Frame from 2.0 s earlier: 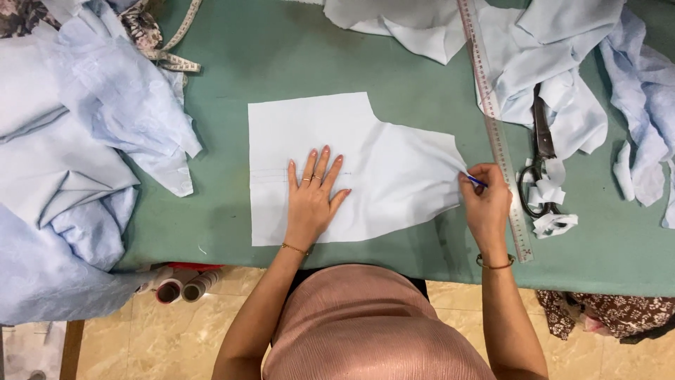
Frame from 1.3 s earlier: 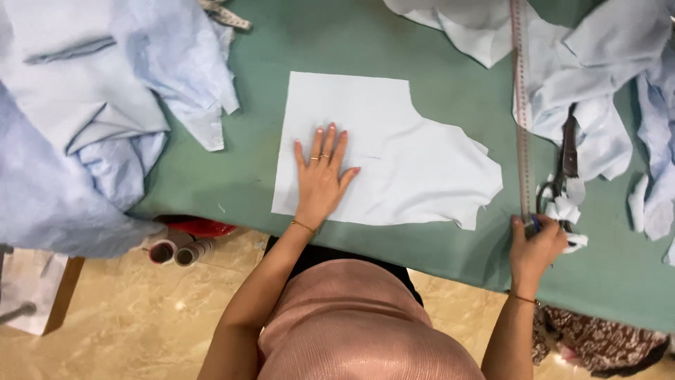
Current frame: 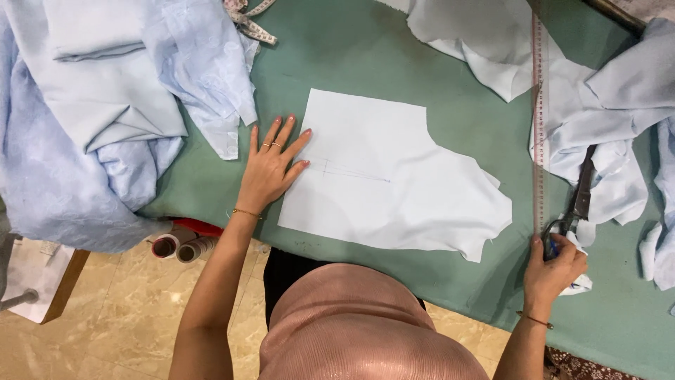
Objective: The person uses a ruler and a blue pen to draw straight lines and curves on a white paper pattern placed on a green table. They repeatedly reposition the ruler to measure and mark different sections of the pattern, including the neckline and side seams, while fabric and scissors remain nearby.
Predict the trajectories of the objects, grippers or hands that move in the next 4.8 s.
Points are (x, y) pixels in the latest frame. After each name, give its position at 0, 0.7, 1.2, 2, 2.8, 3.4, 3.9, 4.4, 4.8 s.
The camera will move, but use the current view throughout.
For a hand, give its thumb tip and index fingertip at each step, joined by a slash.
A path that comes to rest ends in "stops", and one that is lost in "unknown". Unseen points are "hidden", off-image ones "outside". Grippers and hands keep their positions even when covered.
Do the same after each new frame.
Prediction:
long clear ruler with red markings: (540, 137) (544, 180) (550, 191) (548, 181) (561, 173) outside (515, 185) (396, 199) (382, 201)
blue pen: (552, 248) (542, 258) (540, 263) (557, 222) (578, 213) (605, 187) (479, 197) (577, 245) (560, 243)
white tape measure: (248, 21) (248, 21) (248, 21) outside (286, 22) (296, 41) stops
left hand: (308, 163)/(308, 133) (303, 129)/(299, 95) (309, 73)/(306, 55) (306, 35)/(303, 7) (342, 64)/(333, 36) (425, 156)/(465, 162) (359, 158)/(365, 159) (256, 178)/(257, 178) (279, 187)/(276, 185)
right hand: (536, 243)/(552, 243) (539, 253)/(556, 250) (541, 256)/(567, 250) (545, 219)/(565, 219) (559, 214)/(561, 217) (593, 171)/(595, 176) (466, 185)/(468, 185) (559, 224)/(569, 221) (540, 224)/(546, 224)

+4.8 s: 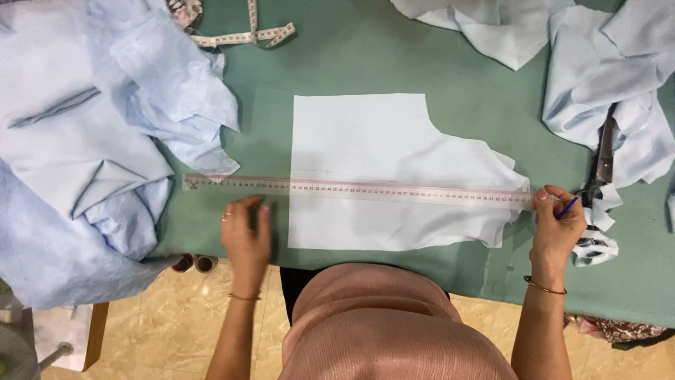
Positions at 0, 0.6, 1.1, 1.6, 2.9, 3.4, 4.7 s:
pale blue-white cut pattern piece: (395, 179) (395, 179) (395, 179) (395, 179) (395, 179) (395, 179) (378, 183)
long clear ruler with red markings: (374, 191) (366, 191) (363, 190) (365, 190) (235, 177) stops
blue pen: (564, 209) (557, 201) (548, 195) (548, 196) (304, 181) (333, 183) (382, 118)
left hand: (262, 205)/(259, 202) (307, 220)/(284, 193) (305, 219)/(282, 192) (307, 219)/(285, 192) (348, 227)/(329, 196) stops
right hand: (541, 193)/(547, 191) (530, 192)/(541, 193) (522, 187)/(536, 189) (522, 189)/(538, 190) (301, 184)/(297, 180) (330, 188)/(327, 184) (354, 123)/(348, 112)

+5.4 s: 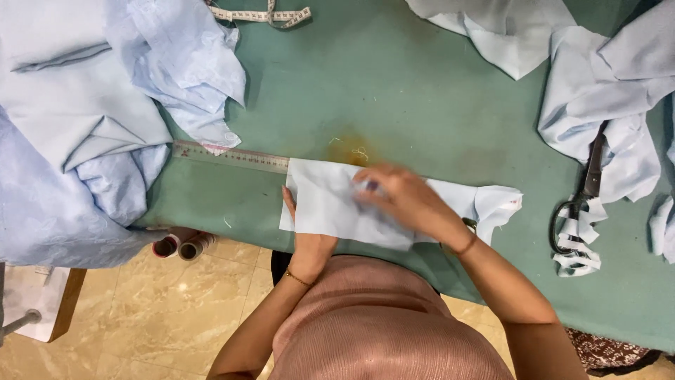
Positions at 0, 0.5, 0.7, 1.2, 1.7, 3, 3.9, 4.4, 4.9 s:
pale blue-white cut pattern piece: (385, 211) (388, 212) (397, 209) (407, 210) (399, 205) stops
blue pen: (374, 185) (406, 179) (412, 189) (413, 196) (413, 185) (327, 122) (437, 137) (434, 138) (430, 140)
left hand: (344, 220)/(335, 191) (335, 220)/(330, 193) (333, 221)/(330, 194) (324, 188)/(322, 172) (356, 201)/(337, 173) (362, 214)/(350, 175) (388, 212)/(374, 175) (393, 223)/(382, 184) (396, 228)/(394, 192)
right hand: (356, 211)/(350, 200) (370, 188)/(371, 172) (386, 197)/(372, 173) (390, 202)/(377, 174) (393, 194)/(379, 168) (325, 106)/(328, 119) (436, 128)/(432, 137) (433, 129)/(429, 139) (428, 132)/(425, 142)

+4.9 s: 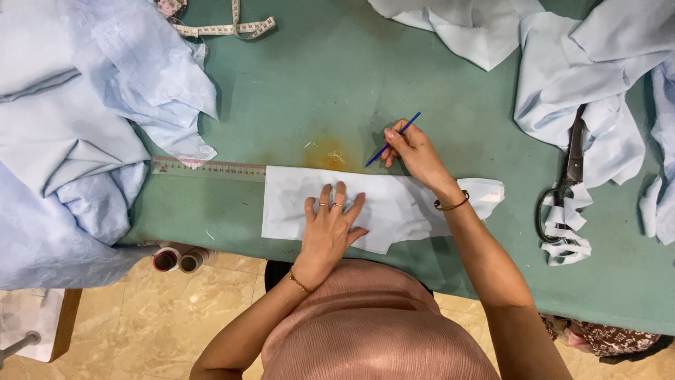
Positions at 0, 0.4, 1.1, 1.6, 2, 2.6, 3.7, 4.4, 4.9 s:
pale blue-white cut pattern piece: (374, 206) (374, 206) (374, 206) (374, 206) (374, 206) (367, 193) (360, 165) (372, 163) (372, 163)
long clear ruler with red markings: (211, 169) (211, 169) (211, 169) (211, 169) (211, 169) (211, 169) (211, 169) (339, 194) (358, 204)
blue pen: (393, 139) (390, 141) (393, 144) (401, 143) (411, 197) (390, 228) (371, 152) (378, 204) (364, 276)
left hand: (364, 230)/(359, 195) (364, 229)/(359, 189) (362, 230)/(359, 192) (361, 230)/(359, 192) (352, 235)/(351, 207) (332, 228)/(333, 224) (313, 110)/(314, 88) (266, 170)/(250, 164) (365, 192)/(370, 153)
right hand: (389, 131)/(389, 141) (386, 133)/(388, 143) (387, 137)/(392, 148) (394, 139)/(398, 149) (413, 204)/(409, 192) (380, 238)/(378, 225) (373, 161)/(383, 144) (367, 209)/(380, 203) (356, 265)/(355, 269)

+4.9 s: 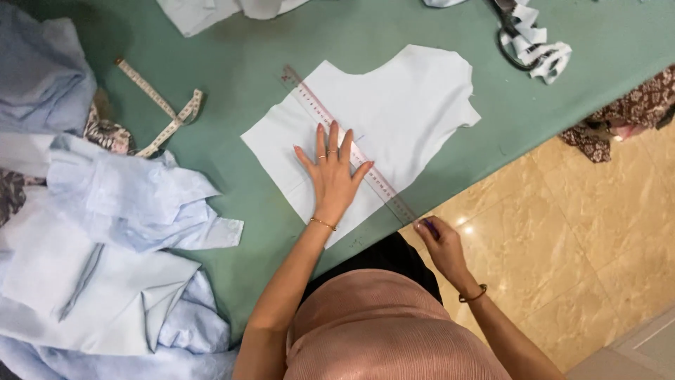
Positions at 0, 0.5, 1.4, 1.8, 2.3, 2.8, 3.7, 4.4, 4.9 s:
pale blue-white cut pattern piece: (364, 132) (367, 136) (332, 159) (333, 162) (330, 161) (324, 159) (327, 151) (378, 127) (377, 133)
long clear ruler with red markings: (374, 182) (404, 193) (436, 200) stops
blue pen: (430, 229) (481, 78) (315, 214) (307, 216) (292, 220) (285, 218) (307, 184) (497, 45) (500, 60)
left hand: (373, 166)/(349, 135) (385, 174)/(355, 129) (329, 217)/(324, 208) (330, 217)/(324, 206) (316, 244)/(307, 228) (301, 269)/(288, 249) (355, 181)/(333, 155) (362, 175)/(334, 145) (361, 174)/(334, 144)
right hand: (417, 226)/(419, 229) (461, 82)/(491, 70) (313, 216)/(309, 209) (306, 217)/(299, 211) (292, 218)/(284, 212) (283, 218)/(272, 210) (308, 179)/(300, 170) (491, 49)/(492, 40) (489, 64)/(499, 58)

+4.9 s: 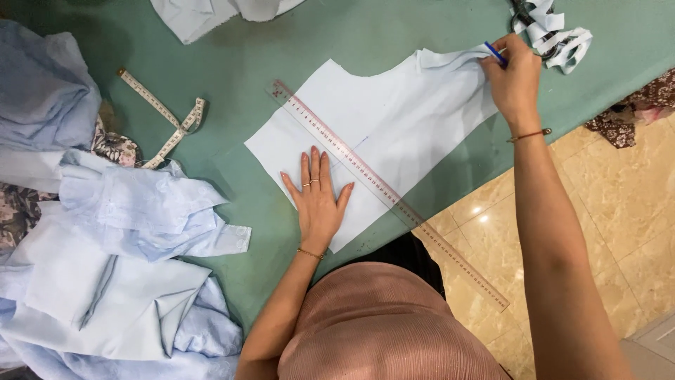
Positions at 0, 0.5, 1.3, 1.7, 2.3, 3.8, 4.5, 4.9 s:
pale blue-white cut pattern piece: (369, 137) (366, 134) (366, 134) (365, 134) (318, 164) stops
long clear ruler with red markings: (387, 195) (382, 199) (396, 201) (402, 211) stops
blue pen: (497, 55) (444, 226) (477, 153) (475, 77) (392, 138) (418, 129) (392, 116) (394, 116)
left hand: (351, 184)/(322, 155) (359, 188)/(337, 157) (372, 182)/(354, 152) (372, 182)/(354, 154) (362, 191)/(347, 166) (364, 177)/(361, 157) stops
right hand: (486, 59)/(496, 53) (431, 222)/(435, 219) (462, 155)/(475, 144) (454, 91)/(480, 72) (389, 148)/(383, 135) (407, 120)/(403, 125) (384, 109)/(387, 120) (385, 112)/(387, 123)

